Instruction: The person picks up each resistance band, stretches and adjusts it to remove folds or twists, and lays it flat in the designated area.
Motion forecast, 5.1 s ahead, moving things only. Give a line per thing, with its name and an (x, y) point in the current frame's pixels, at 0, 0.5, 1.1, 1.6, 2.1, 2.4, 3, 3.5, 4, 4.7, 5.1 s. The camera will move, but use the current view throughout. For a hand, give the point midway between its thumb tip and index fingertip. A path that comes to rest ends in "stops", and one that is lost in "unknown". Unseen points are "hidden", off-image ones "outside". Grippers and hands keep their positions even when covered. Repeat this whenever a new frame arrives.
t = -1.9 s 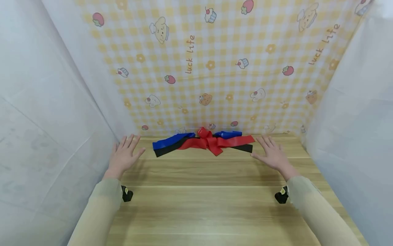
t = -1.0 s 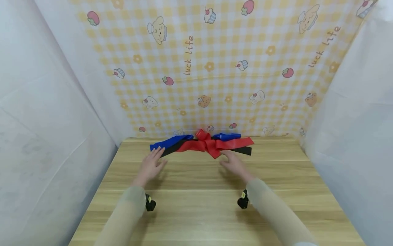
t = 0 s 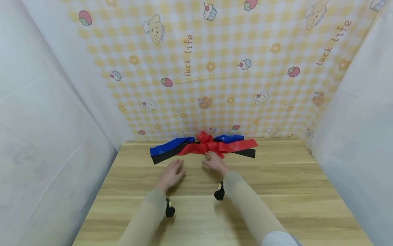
red resistance band: (196, 148) (196, 148) (188, 149) (186, 149) (184, 146) (187, 142) (199, 143) (205, 158) (209, 171) (206, 185) (205, 186)
left hand: (181, 166) (194, 164) (188, 152) (183, 150) (178, 141) (182, 138) (185, 143) (184, 161) (178, 174) (175, 185) (172, 186)
right hand: (202, 158) (200, 156) (188, 157) (184, 157) (182, 153) (186, 145) (205, 140) (222, 149) (233, 165) (232, 178) (232, 182)

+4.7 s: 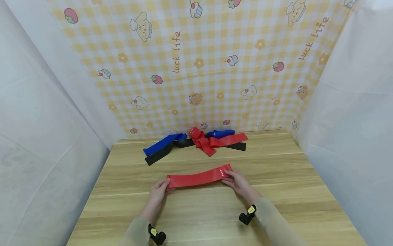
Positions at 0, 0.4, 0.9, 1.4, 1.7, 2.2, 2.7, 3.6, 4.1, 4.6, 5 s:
red resistance band: (199, 179) (197, 181) (197, 183) (198, 184) (199, 183) (194, 184) (190, 185) (185, 186) (183, 185) (182, 186) (179, 186)
left hand: (168, 181) (165, 181) (165, 184) (165, 184) (165, 186) (158, 182) (155, 179) (152, 175) (151, 172) (150, 170) (150, 166)
right hand: (223, 172) (224, 175) (224, 175) (225, 175) (226, 176) (222, 182) (218, 184) (213, 194) (209, 198) (205, 202) (201, 206)

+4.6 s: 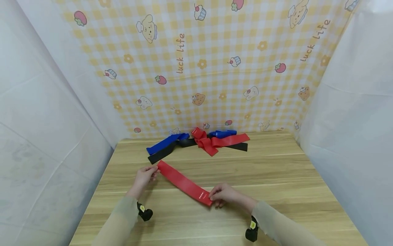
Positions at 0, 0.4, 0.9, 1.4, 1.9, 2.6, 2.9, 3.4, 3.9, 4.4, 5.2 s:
red resistance band: (184, 184) (182, 184) (180, 182) (178, 181) (176, 181) stops
left hand: (153, 168) (154, 164) (155, 159) (159, 155) (162, 153) (165, 149) (166, 149) (166, 148) (168, 151) (170, 155) (171, 156)
right hand: (207, 200) (203, 204) (198, 205) (190, 207) (180, 209) (176, 208) (174, 208) (171, 207) (171, 206) stops

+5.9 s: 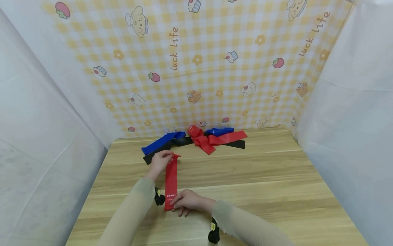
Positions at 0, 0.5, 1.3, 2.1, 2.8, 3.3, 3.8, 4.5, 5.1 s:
left hand: (169, 154) (170, 153) (168, 161) (171, 158) (171, 158) (173, 165) (170, 165) (152, 164) (144, 161)
right hand: (169, 209) (168, 208) (169, 208) (170, 209) (169, 209) (170, 210) (170, 210) (179, 179) (183, 157)

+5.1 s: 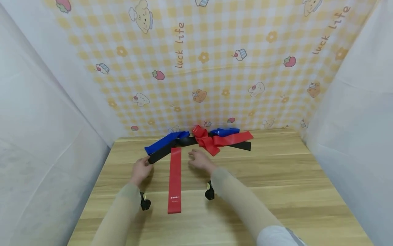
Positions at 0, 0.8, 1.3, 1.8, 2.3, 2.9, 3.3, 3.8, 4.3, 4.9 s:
black resistance band: (173, 144) (174, 144) (176, 143) (186, 134) (195, 135) (202, 130) (207, 136) (208, 155) (213, 171) (212, 176)
left hand: (147, 162) (151, 161) (156, 140) (179, 131) (186, 133) (184, 130) (182, 137) (178, 157) (182, 171) (177, 175)
right hand: (186, 158) (183, 157) (177, 155) (180, 149) (191, 138) (203, 136) (212, 143) (215, 164) (219, 175) (219, 176)

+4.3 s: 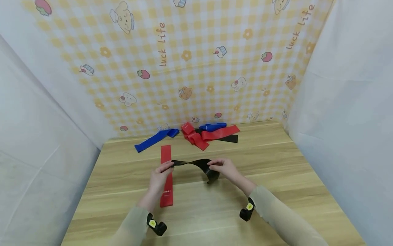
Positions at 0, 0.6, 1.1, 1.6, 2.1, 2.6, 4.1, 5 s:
black resistance band: (200, 163) (200, 168) (201, 176) (204, 181) (206, 184) (206, 185) (201, 175) (197, 171)
left hand: (171, 166) (166, 169) (163, 174) (167, 180) (167, 186) (167, 187) (169, 194) (171, 201)
right hand: (206, 167) (207, 168) (207, 172) (214, 178) (222, 182) (227, 183) (223, 152) (213, 145)

